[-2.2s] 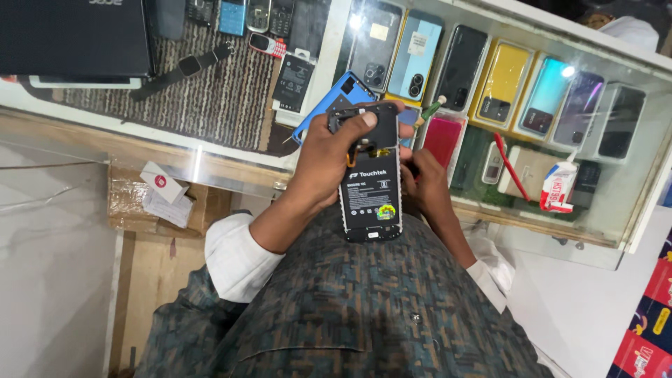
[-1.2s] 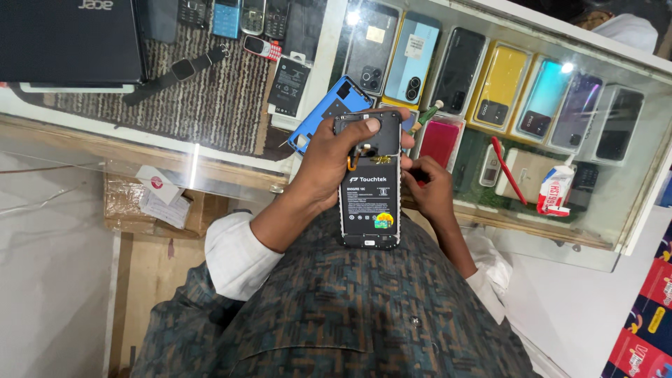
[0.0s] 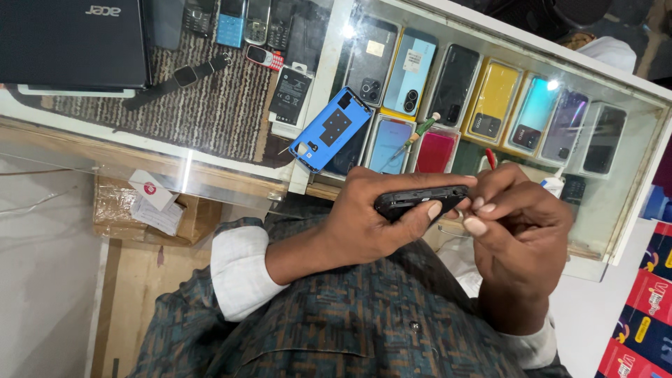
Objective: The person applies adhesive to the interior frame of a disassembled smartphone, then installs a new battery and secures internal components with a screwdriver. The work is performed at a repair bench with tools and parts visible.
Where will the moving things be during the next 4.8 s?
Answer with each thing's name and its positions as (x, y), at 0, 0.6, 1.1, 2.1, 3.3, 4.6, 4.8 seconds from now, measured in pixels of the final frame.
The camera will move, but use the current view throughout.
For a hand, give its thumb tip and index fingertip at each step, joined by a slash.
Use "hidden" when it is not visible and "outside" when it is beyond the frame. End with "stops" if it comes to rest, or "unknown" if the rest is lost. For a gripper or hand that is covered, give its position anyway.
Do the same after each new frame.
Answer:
opened black smartphone with Touchtek battery: (418, 205) (409, 210) (406, 208) (397, 194) (395, 203) (389, 205) (374, 193)
left hand: (436, 206)/(463, 176) (432, 186)/(456, 165) (433, 183)/(453, 158) (416, 151)/(434, 139) (418, 159)/(437, 138) (397, 152)/(425, 128) (374, 140)/(404, 120)
right hand: (473, 220)/(487, 218) (456, 193)/(472, 191) (454, 183)/(469, 184) (452, 148)/(455, 138) (444, 165)/(448, 150) (440, 149)/(440, 143) (438, 163)/(448, 162)

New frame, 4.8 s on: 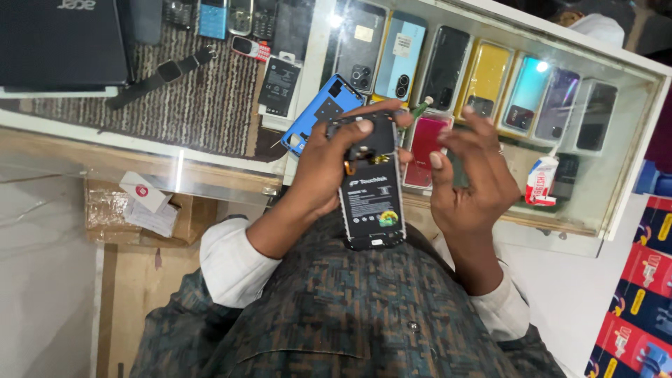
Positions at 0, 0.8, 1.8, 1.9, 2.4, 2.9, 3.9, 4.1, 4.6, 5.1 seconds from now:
opened black smartphone with Touchtek battery: (370, 181) (342, 176) (356, 186) (366, 185) (384, 179) (384, 177) (380, 188) stops
green-handled screwdriver: (416, 113) (416, 113) (467, 121) (501, 134) (483, 140) (480, 131) (435, 152) (436, 151) (441, 150) (439, 140)
left hand: (367, 125)/(396, 104) (338, 126)/(363, 96) (352, 136)/(380, 99) (365, 136)/(393, 100) (390, 132)/(416, 96) (392, 130)/(416, 95) (387, 137)/(409, 108) stops
right hand: (434, 146)/(443, 144) (435, 151)/(441, 145) (495, 105)/(535, 83) (533, 130)/(578, 111) (512, 163)/(574, 144) (504, 154)/(557, 126) (441, 151)/(470, 141) (440, 148)/(465, 135) (433, 145)/(466, 136) (435, 139)/(464, 132)

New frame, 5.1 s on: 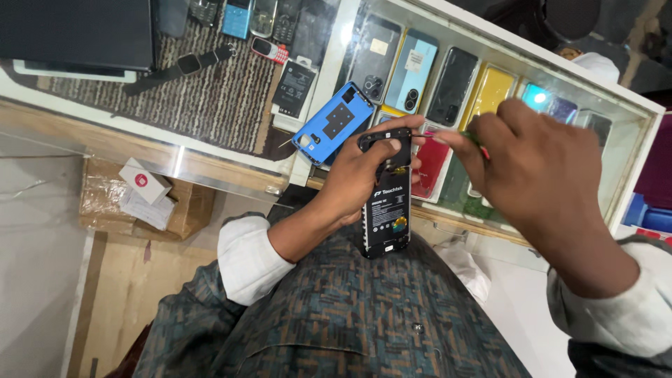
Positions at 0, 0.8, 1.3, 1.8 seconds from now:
opened black smartphone with Touchtek battery: (386, 193) (383, 195) (381, 193) (396, 206)
green-handled screwdriver: (464, 138) (451, 139) (498, 153) (470, 194)
left hand: (396, 145)/(420, 120) (390, 145)/(416, 124) (381, 140)/(407, 122) (387, 164)/(416, 147)
right hand: (448, 146)/(476, 142) (434, 153)/(451, 133) (514, 152)/(507, 132) (458, 192)/(463, 178)

